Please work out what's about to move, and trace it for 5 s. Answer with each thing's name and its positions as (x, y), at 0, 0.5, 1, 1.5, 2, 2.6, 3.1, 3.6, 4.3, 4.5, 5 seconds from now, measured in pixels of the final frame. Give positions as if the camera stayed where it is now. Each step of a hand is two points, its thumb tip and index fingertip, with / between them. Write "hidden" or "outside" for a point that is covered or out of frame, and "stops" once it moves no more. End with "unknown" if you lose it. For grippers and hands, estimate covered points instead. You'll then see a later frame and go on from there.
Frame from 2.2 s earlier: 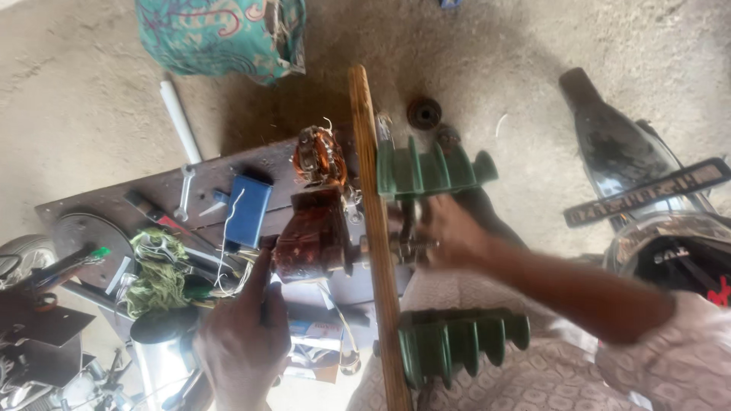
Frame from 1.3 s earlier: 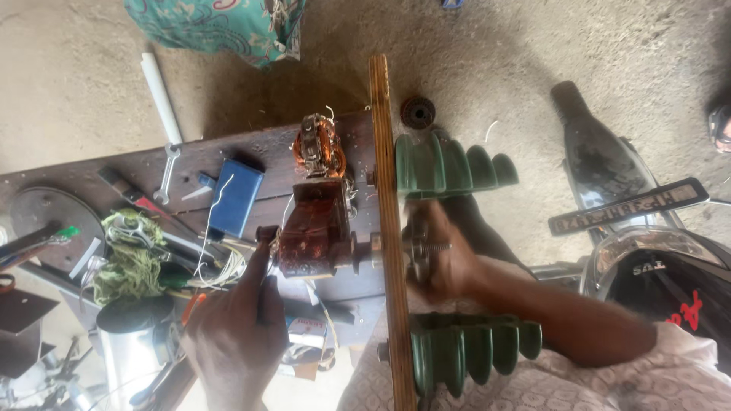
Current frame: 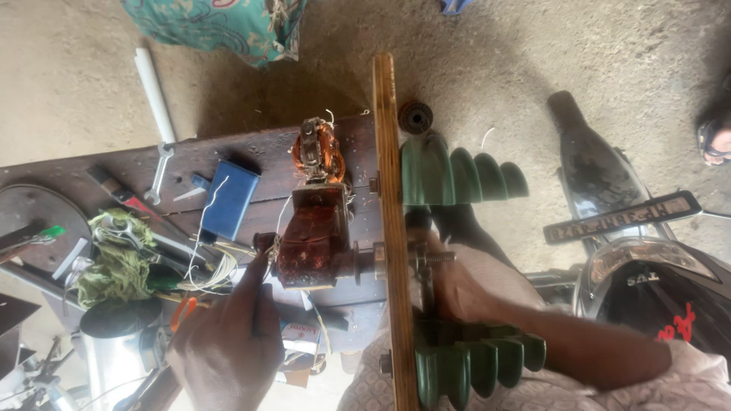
wooden board with green stepped coil formers: (402, 258) (402, 258) (402, 258) (402, 258) (402, 258) (586, 283) outside (594, 181) (467, 160) (476, 158) (442, 182)
black-handled pliers: (424, 276) (425, 249) (429, 279) (445, 242) (414, 229) (372, 241) hidden hidden (379, 249) stops
winding machine crank handle: (265, 242) (263, 243) (263, 240) (270, 251) (305, 217) stops
left hand: (260, 287)/(257, 248) (255, 288)/(256, 252) (258, 289)/(257, 255) (267, 289)/(261, 265) (395, 333)/(317, 313) outside/(494, 364) (619, 340)/(556, 283) (533, 294)/(444, 233) (509, 185)/(488, 181) (527, 140)/(495, 161) (506, 118)/(495, 149)
right hand: (406, 277)/(401, 267) (413, 256)/(410, 252) (409, 296)/(409, 244) (454, 249)/(451, 215) (424, 249)/(412, 236) (426, 261)/(412, 256) (522, 138)/(516, 146) (484, 181)/(442, 135) (508, 141)/(461, 132) (496, 90)/(442, 100) (450, 16)/(409, 48)

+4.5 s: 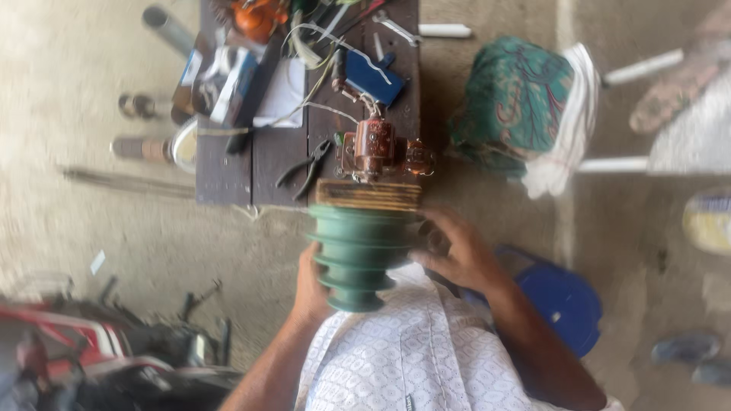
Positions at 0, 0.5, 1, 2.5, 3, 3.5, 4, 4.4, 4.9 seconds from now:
wooden board with green stepped coil formers: (363, 223) (347, 187) (381, 182) (381, 182) (381, 182) (411, 169) (404, 167) (407, 179) (410, 176)
winding machine crank handle: (340, 78) (340, 78) (340, 78) (384, 54) (385, 53) (395, 41) (384, 40) (391, 48) (387, 53)
twisted white string: (370, 105) (370, 105) (370, 105) (370, 105) (384, 102) (389, 95) (384, 89) (395, 94) (391, 95)
left hand: (370, 275)/(358, 250) (392, 256)/(368, 250) (454, 270)/(458, 259) (530, 100)/(475, 105) (475, 25)/(426, 44) (472, 20)/(432, 44) (468, 23)/(428, 46) (466, 22)/(440, 38) (468, 21)/(438, 43)
right hand: (416, 259)/(415, 213) (478, 224)/(459, 193) (474, 294)/(466, 290) (407, 53)/(393, 61) (409, 53)/(394, 65) (417, 34)/(413, 52) (410, 41)/(413, 54) (413, 41)/(406, 50) (416, 54)/(398, 64)

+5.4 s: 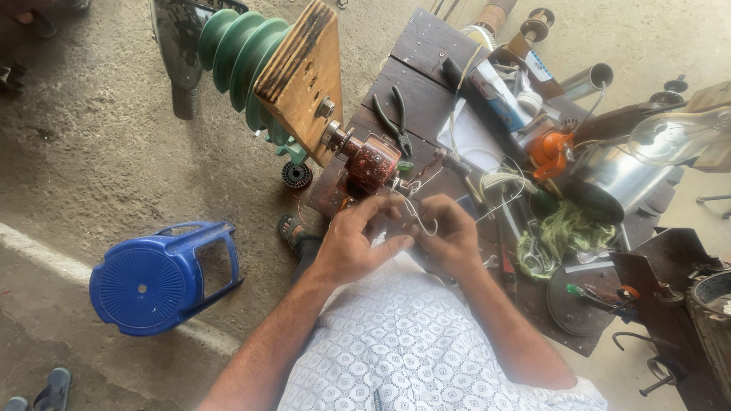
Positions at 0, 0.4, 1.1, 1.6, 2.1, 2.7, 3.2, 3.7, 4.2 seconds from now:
wooden board with green stepped coil formers: (291, 87) (291, 87) (291, 87) (291, 87) (283, 66) (306, 67) (317, 64) (327, 68) (311, 68)
winding machine crank handle: (448, 159) (448, 159) (448, 159) (448, 159) (414, 141) (421, 138) hidden hidden hidden
twisted white string: (418, 217) (381, 207) (358, 188) (354, 197) (356, 201) (377, 190) (363, 202) (359, 203) (354, 193)
left hand: (408, 240)/(405, 202) (364, 222)/(373, 212) (361, 211)/(362, 206) (343, 215)/(348, 221) (340, 218)/(346, 221) (361, 222)/(357, 219) (351, 216)/(349, 217) (348, 215)/(354, 215) (343, 211)/(348, 217)
right hand: (411, 228)/(423, 220) (372, 233)/(385, 233) (349, 199)/(360, 168) (357, 203)/(359, 198) (377, 155)/(372, 148) (348, 189)/(368, 162) (379, 167)/(377, 170) (376, 139)/(383, 115) (388, 144)/(393, 103)

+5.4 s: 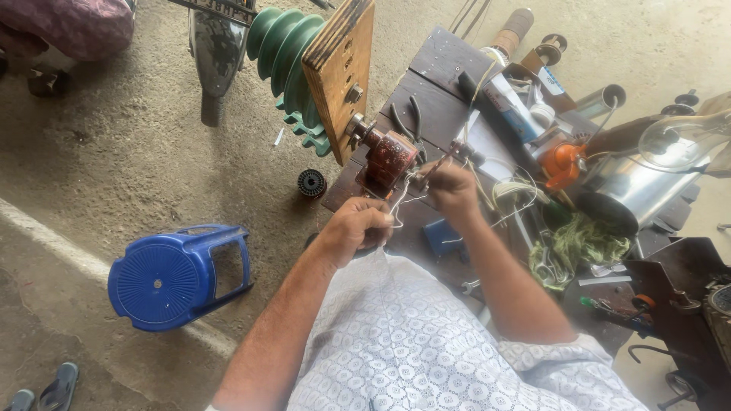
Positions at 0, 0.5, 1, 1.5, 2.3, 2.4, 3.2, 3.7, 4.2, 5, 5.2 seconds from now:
twisted white string: (400, 203) (391, 208) (362, 222) (275, 210) (230, 203) (234, 202) (204, 209) (315, 236) (199, 188) (206, 210) (192, 227)
left hand: (388, 217)/(384, 228) (374, 240)/(369, 244) (336, 251)/(332, 249) (213, 272)/(198, 267) (171, 188)/(185, 196) (165, 184)/(172, 195) (187, 194)/(188, 207) (184, 251)/(161, 256) (95, 195)/(88, 209) (164, 208)/(176, 207) (147, 203)/(155, 195)
right hand: (423, 181)/(419, 171) (386, 223)/(379, 202) (401, 186)/(407, 184) (332, 225)/(333, 220) (275, 228)/(281, 223) (285, 233)/(289, 225) (214, 215)/(217, 190) (246, 248)/(243, 252) unknown

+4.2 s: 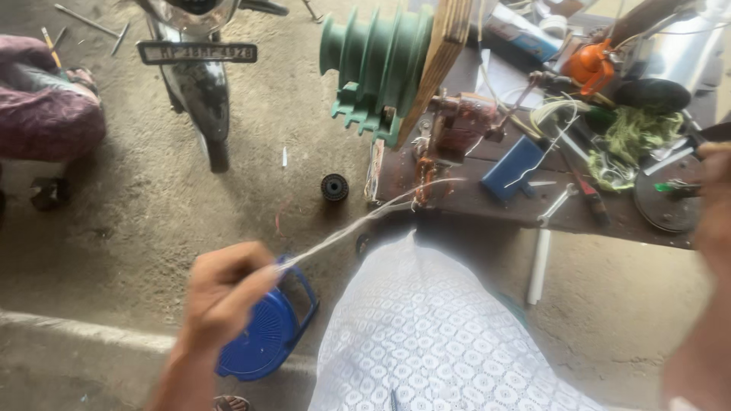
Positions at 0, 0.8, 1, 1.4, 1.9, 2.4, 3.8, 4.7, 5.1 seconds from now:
wooden board with green stepped coil formers: (413, 71) (413, 71) (413, 71) (413, 71) (413, 71) (413, 71) (337, 30) outside (373, 23)
twisted white string: (352, 228) (384, 244) (386, 265) (379, 234) (380, 233) (406, 222) (385, 106) (446, 93) hidden
left hand: (263, 276)/(260, 293) (369, 254)/(378, 248) (360, 254)/(366, 242) (367, 241)/(382, 220) (359, 217)/(371, 212) (356, 199)/(369, 201) (366, 130)/(364, 115) (365, 97)/(366, 87) (364, 109)/(369, 102)

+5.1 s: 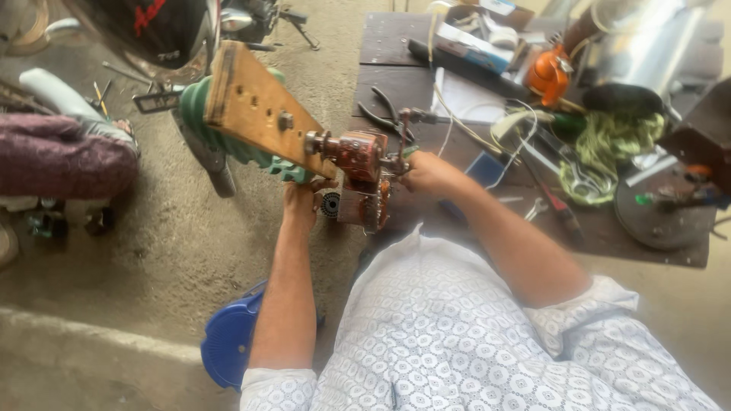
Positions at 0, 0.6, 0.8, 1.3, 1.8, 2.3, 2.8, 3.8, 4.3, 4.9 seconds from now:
wooden board with green stepped coil formers: (260, 123) (237, 142) (192, 112) (188, 87) (206, 102) (186, 87) stops
twisted white string: hidden hidden hidden (318, 147) (326, 140) (333, 134) hidden hidden (321, 106) (316, 144)
left hand: (306, 175)/(314, 166) (303, 138)/(309, 131) (292, 113)/(306, 114) (295, 112)/(304, 121) (280, 105)/(291, 112) (323, 123)/(328, 133) (273, 110)/(287, 115) (285, 171)/(285, 169) (299, 87)/(302, 87) (339, 118)/(343, 114)
right hand: (402, 180)/(401, 181) (402, 194)/(393, 182) (407, 181)/(395, 170) (374, 141)/(368, 136) (358, 169)/(358, 160) (369, 159)/(369, 151) (371, 192)/(369, 183) (359, 187)/(359, 173) (394, 168)/(396, 172) (335, 159)/(326, 143)

